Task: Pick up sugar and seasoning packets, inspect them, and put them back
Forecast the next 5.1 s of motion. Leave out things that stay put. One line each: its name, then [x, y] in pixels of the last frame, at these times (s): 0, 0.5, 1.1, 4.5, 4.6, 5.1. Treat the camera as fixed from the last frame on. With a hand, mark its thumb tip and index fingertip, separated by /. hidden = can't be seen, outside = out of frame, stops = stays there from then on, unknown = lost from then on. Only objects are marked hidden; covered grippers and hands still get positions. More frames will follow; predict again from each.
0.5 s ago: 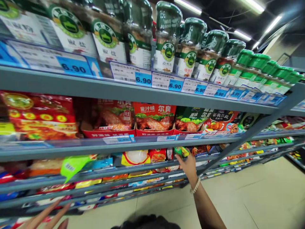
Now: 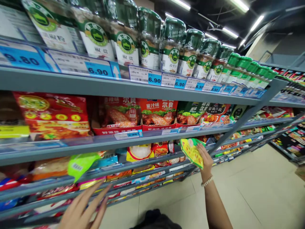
green and yellow seasoning packets: [192, 151] [182, 200] [187, 189] [177, 159] [182, 155] [187, 139]
left hand: [105, 200]/[113, 185] [167, 215]/[168, 196] [178, 196]/[175, 189] [183, 164]/[172, 161] [185, 158]/[175, 155] [181, 140]/[177, 137]
right hand: [200, 157]/[197, 148] [183, 211]/[184, 206] [205, 181]/[192, 180] [188, 138]/[186, 144] [189, 141]/[186, 145] [189, 134]/[188, 131]

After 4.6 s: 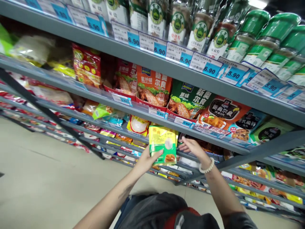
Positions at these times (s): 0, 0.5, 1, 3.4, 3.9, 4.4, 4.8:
green and yellow seasoning packets: [163, 146] [182, 138] [179, 143] [176, 141] stops
left hand: [163, 150]/[160, 144] [177, 135]/[174, 131] [175, 142]/[175, 137] unknown
right hand: [180, 138]/[179, 142] [188, 133]/[189, 131] unknown

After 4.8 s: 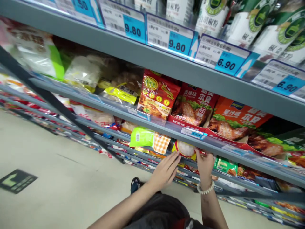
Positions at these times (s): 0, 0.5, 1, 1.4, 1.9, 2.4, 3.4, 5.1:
orange-checked and green rock sugar bag: [149, 139] [145, 137] [122, 172] [126, 162] [158, 146] [128, 138] [158, 165] [100, 142]
left hand: [175, 168]/[180, 157] [143, 139]/[152, 131] [106, 169]/[114, 167] [121, 150]/[124, 155] [119, 156]/[130, 156] [100, 157]/[113, 157] [149, 180]/[152, 173] [105, 156]/[103, 148]
right hand: [196, 149]/[200, 149] [193, 163]/[198, 157] [139, 178]/[144, 165] [126, 168]/[137, 157] [158, 142]/[166, 141] [129, 135]/[139, 134] [173, 169]/[170, 169] [192, 154]/[200, 147]

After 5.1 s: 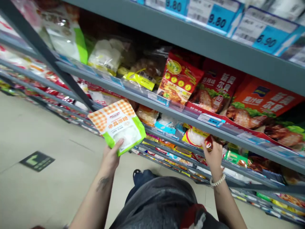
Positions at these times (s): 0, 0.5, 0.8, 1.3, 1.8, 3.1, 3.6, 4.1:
orange-checked and green rock sugar bag: [119, 126] [112, 131] [101, 133] [115, 134] [118, 127] [188, 133] stops
left hand: [125, 138]/[121, 132] [109, 148]/[113, 143] [96, 150]/[101, 144] [110, 150]/[114, 144] [113, 145]/[116, 139] [191, 135]/[185, 132] [190, 136]/[185, 131] [190, 138]/[183, 131]
right hand: [203, 143]/[211, 138] [171, 126]/[181, 120] unknown

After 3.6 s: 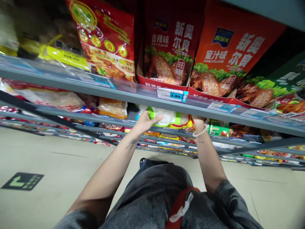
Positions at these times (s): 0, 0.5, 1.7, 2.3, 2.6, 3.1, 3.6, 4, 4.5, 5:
orange-checked and green rock sugar bag: [166, 117] [162, 117] [135, 155] [116, 150] [59, 141] [50, 142] [47, 121] [87, 102] [128, 110] [123, 110]
left hand: [165, 119]/[160, 115] [163, 121]/[158, 115] [131, 171]/[135, 162] [114, 168]/[117, 161] [77, 158]/[76, 156] [75, 159]/[72, 156] [77, 137]/[80, 134] [106, 113]/[105, 110] [128, 109]/[130, 104] [119, 110]/[119, 107]

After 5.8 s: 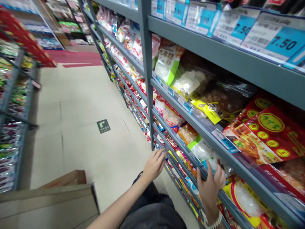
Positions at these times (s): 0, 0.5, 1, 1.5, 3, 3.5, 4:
clear and yellow bag of brown rock sugar: [220, 102] [220, 102] [220, 102] [220, 102] hidden hidden [157, 121]
left hand: [163, 159]/[168, 153] [97, 148]/[101, 145] [95, 134]/[100, 132] [128, 117]/[130, 114] unknown
right hand: [199, 170]/[207, 162] [172, 118]/[180, 125] [168, 123]/[180, 128] [209, 101]/[213, 110] [218, 103]/[223, 111] [215, 107]/[218, 109] [201, 96]/[204, 102]

